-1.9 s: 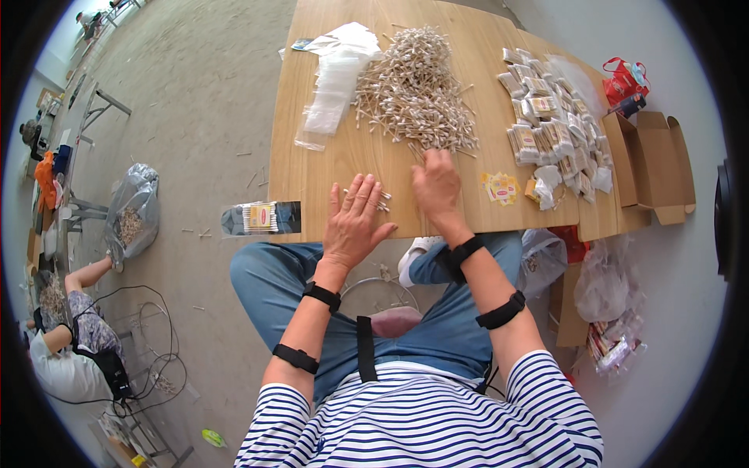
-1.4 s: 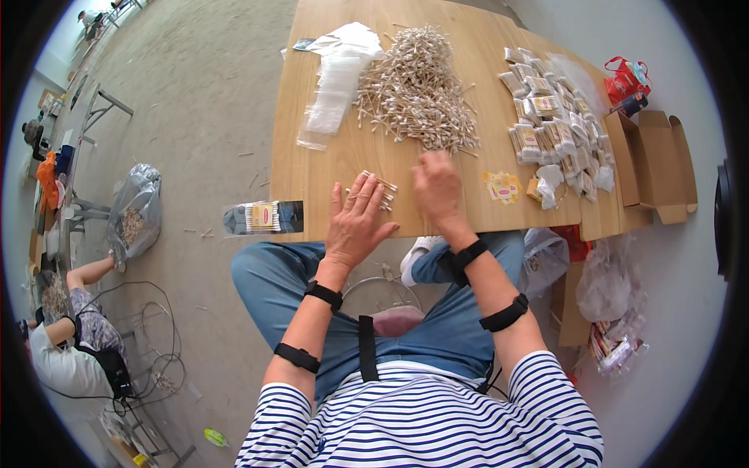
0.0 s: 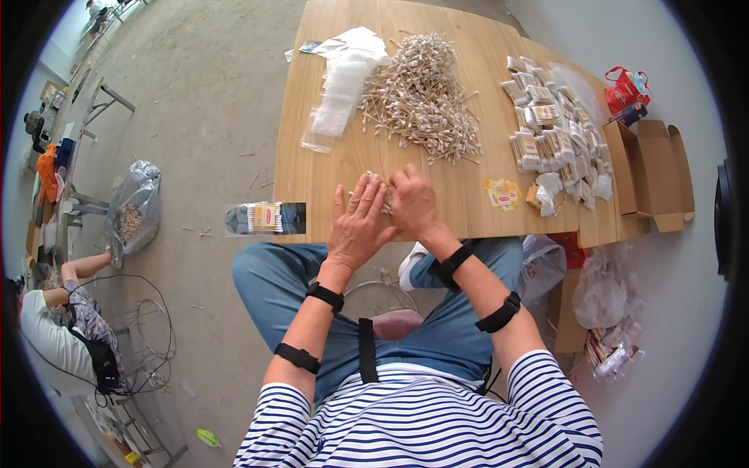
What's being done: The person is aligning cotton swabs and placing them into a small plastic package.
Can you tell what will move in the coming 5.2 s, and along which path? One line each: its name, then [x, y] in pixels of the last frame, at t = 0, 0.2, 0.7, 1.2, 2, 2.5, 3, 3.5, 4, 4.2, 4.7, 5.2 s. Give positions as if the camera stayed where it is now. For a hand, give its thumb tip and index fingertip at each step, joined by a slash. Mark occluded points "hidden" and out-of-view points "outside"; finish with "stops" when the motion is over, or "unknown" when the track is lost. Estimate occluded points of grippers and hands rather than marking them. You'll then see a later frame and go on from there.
right hand: [394, 184]/[395, 180] [398, 160]/[403, 160] [411, 163]/[415, 163] [406, 182]/[410, 181] [406, 175]/[410, 172] [406, 175]/[409, 170] [380, 150]/[386, 146] [378, 127]/[383, 126] [407, 165]/[410, 165] [407, 166]/[411, 162] [398, 186]/[400, 183] [397, 180]/[399, 178]

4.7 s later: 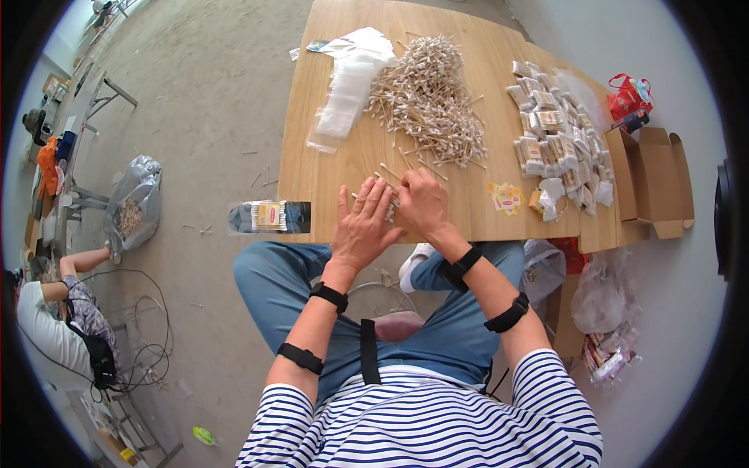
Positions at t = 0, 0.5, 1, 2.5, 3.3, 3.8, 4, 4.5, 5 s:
right hand: [402, 188]/[405, 185] [401, 182]/[404, 180] [397, 186]/[400, 185] [455, 172]/[467, 158] [415, 171]/[419, 149] [430, 169]/[451, 141] [422, 188]/[444, 159] [404, 227]/[423, 187] [396, 209]/[412, 170]

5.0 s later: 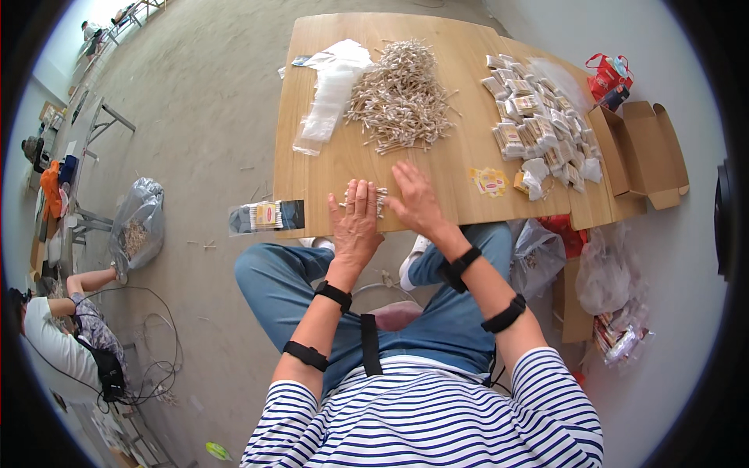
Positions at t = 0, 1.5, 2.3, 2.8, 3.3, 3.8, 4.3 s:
small bunch of cotton swabs: [369, 201] [364, 203] [361, 204] [347, 204] stops
left hand: [379, 233]/[372, 186] [357, 226]/[357, 181] [344, 234]/[330, 185] [344, 239]/[332, 189] [344, 231]/[338, 186] [343, 223]/[341, 186] [335, 238]/[333, 219]
right hand: [385, 204]/[396, 165] [367, 230]/[373, 184] [370, 226]/[370, 188] [357, 227]/[357, 188] [356, 225]/[354, 186] [357, 232]/[362, 186] [357, 231]/[355, 187]

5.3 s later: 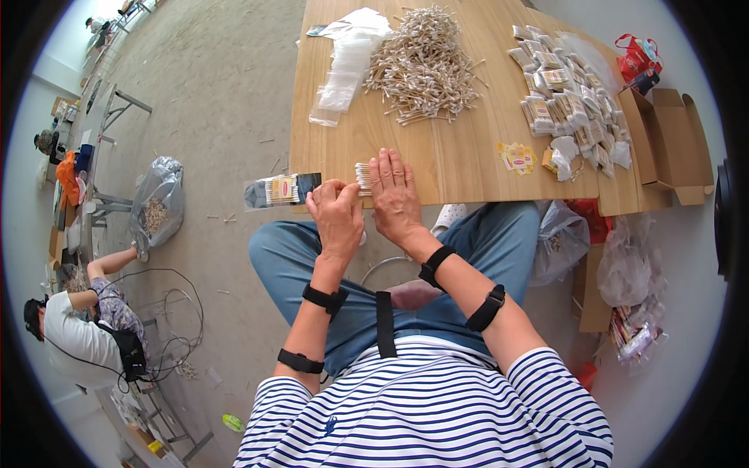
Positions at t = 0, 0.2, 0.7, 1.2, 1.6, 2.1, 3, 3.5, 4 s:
left hand: [357, 201]/[356, 188] [358, 201]/[357, 190] [357, 197]/[358, 185] [356, 191]/[357, 183] [354, 189]/[355, 178] [355, 188]/[354, 174] [356, 187]/[357, 171] [365, 207]/[364, 171] [364, 212]/[365, 172]

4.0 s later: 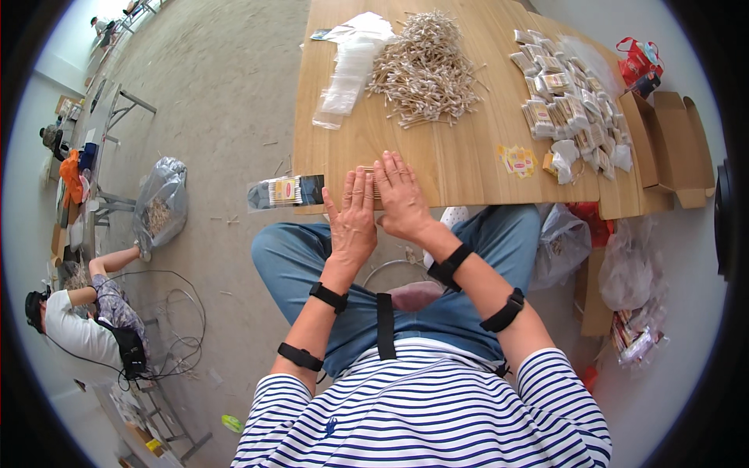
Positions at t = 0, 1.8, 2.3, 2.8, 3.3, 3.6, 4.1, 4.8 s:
small bunch of cotton swabs: [373, 186] [373, 185] [384, 183] [350, 187] [322, 189] [317, 187] stops
left hand: [366, 214]/[368, 175] [365, 211]/[358, 169] [351, 218]/[327, 187] [281, 183]/[292, 193] [283, 183]/[289, 182] stops
right hand: [381, 202]/[381, 161] [381, 220]/[379, 171] [386, 213]/[382, 168] [355, 221]/[349, 171] [328, 222]/[321, 175] [316, 216]/[316, 170] [309, 214]/[317, 167] [312, 208]/[318, 164]

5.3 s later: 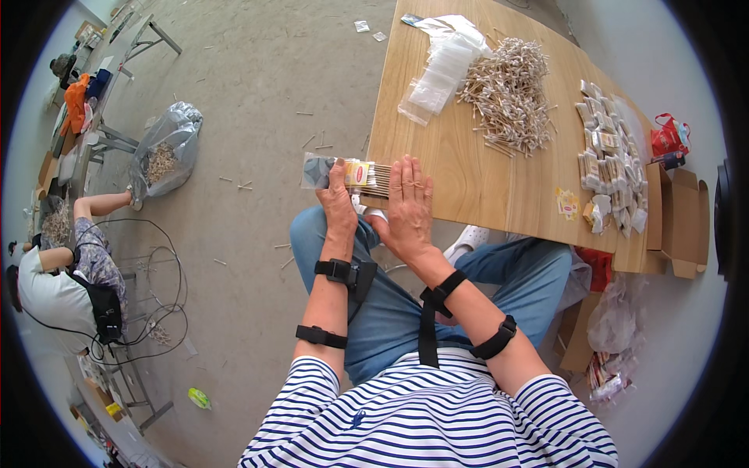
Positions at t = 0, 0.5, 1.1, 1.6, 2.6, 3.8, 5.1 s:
small bunch of cotton swabs: [378, 180] [377, 181] [376, 180] [374, 180] [369, 180] hidden [356, 179]
left hand: [338, 161]/[341, 164] [338, 162]/[341, 165] [338, 162]/[339, 166] [339, 162]/[340, 166] [327, 159]/[330, 164] stops

